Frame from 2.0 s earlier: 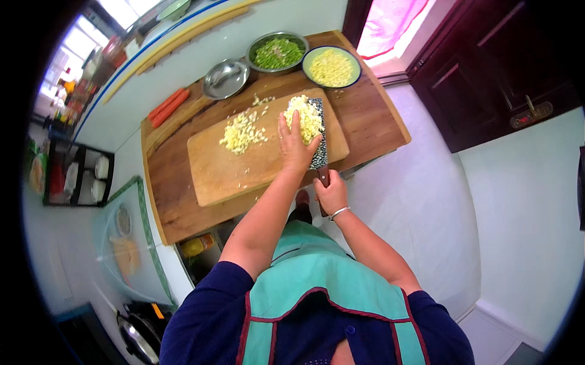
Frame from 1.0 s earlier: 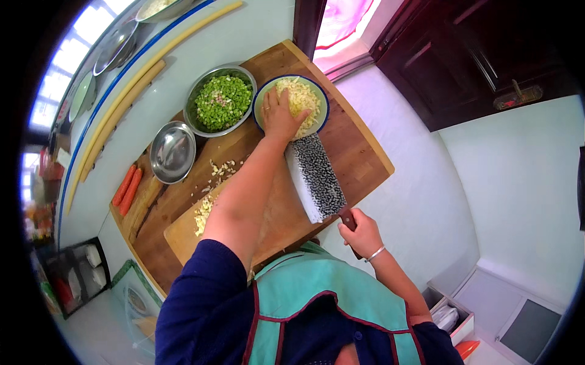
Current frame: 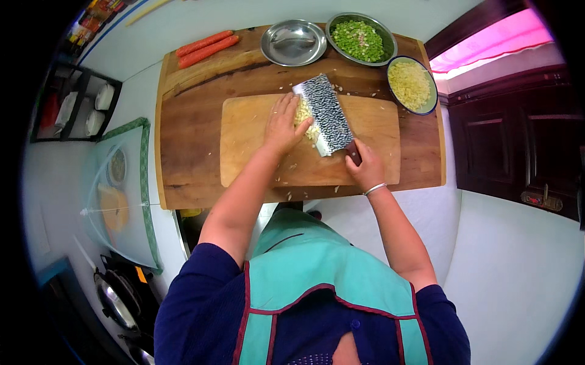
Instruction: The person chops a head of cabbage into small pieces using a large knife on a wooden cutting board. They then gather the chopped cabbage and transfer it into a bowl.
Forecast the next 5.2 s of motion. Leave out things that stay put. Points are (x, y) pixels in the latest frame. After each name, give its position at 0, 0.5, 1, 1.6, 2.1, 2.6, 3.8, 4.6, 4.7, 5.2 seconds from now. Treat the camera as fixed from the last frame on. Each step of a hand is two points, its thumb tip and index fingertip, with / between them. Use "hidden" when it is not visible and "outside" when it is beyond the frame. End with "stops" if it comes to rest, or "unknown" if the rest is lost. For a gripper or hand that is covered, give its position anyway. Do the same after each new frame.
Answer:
cleaver with patterned blade and wooden handle: (327, 116) (287, 152) (428, 113) (427, 137) (382, 139) (370, 138) stops
wooden cutting board: (309, 141) (309, 141) (309, 141) (309, 141) (309, 141) (309, 141) (309, 141) (309, 141) (309, 141) (305, 156)
heap of chopped cabbage: (307, 120) (278, 145) (414, 86) stops
left hand: (308, 119)/(295, 95) (293, 147)/(267, 129) (422, 98)/(418, 77) (404, 74)/(402, 70) (294, 105)/(290, 96) (277, 113)/(282, 112) (278, 197)/(288, 198) (406, 62)/(405, 65) (373, 63)/(367, 64) (310, 105)/(305, 107)
right hand: (348, 157)/(355, 139) (309, 191)/(315, 172) (410, 155)/(423, 141) (417, 185)/(427, 174) (389, 176)/(394, 162) (361, 194)/(357, 186) (280, 216)/(275, 203) (423, 114)/(425, 100) (414, 128)/(414, 116) (387, 147)/(390, 138)

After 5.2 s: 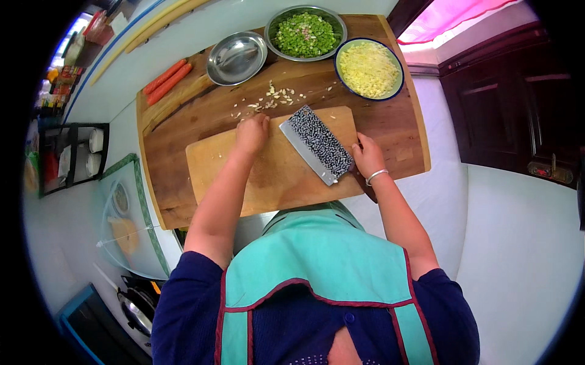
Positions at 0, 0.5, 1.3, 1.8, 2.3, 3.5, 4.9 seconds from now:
cleaver with patterned blade and wooden handle: (319, 146) (319, 146) (319, 146) (319, 146) (313, 148) (368, 89) (375, 103)
wooden cutting board: (276, 164) (281, 184) stops
blue-rimmed enamel bowl: (369, 68) (369, 68) (375, 36) (374, 31) stops
heap of chopped cabbage: (368, 69) (368, 69) (374, 37) (374, 31) stops
heap of chopped cabbage: (368, 69) (368, 69) (374, 37) (374, 31) stops
left hand: (267, 117)/(264, 119) (233, 123)/(229, 119) (232, 86)/(236, 86) (232, 76)/(237, 79) (258, 131)/(251, 97) (370, 89)/(364, 65) (353, 19)/(352, 18)
right hand: (354, 144)/(357, 133) (360, 132)/(364, 125) (384, 62)/(380, 58) (382, 58)/(378, 57) (357, 185)/(366, 165) (370, 126)/(381, 115) (385, 153)/(392, 140)

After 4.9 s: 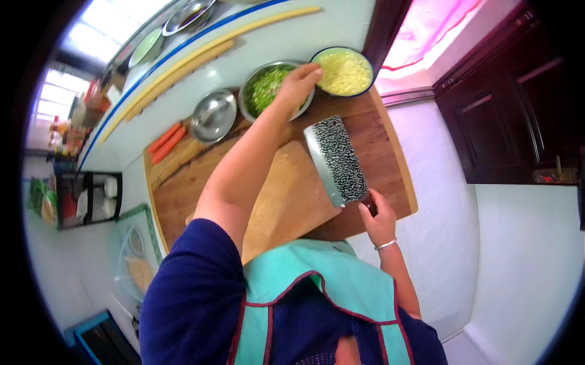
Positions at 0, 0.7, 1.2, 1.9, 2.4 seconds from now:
cleaver with patterned blade and wooden handle: (338, 162) (290, 185) (286, 186) (280, 176) (270, 182)
wooden cutting board: (274, 203) (246, 214) stops
carrot: (169, 145) (169, 145) (173, 148) (190, 167) (260, 211)
left hand: (315, 71)/(316, 68) (235, 185)/(234, 176) (187, 142)/(187, 135) (197, 176)/(193, 161) (266, 212)/(263, 192)
right hand: (362, 205)/(369, 189) (318, 210)/(322, 198) (320, 211)/(322, 197) (307, 213)/(312, 204) (301, 212)/(303, 208)

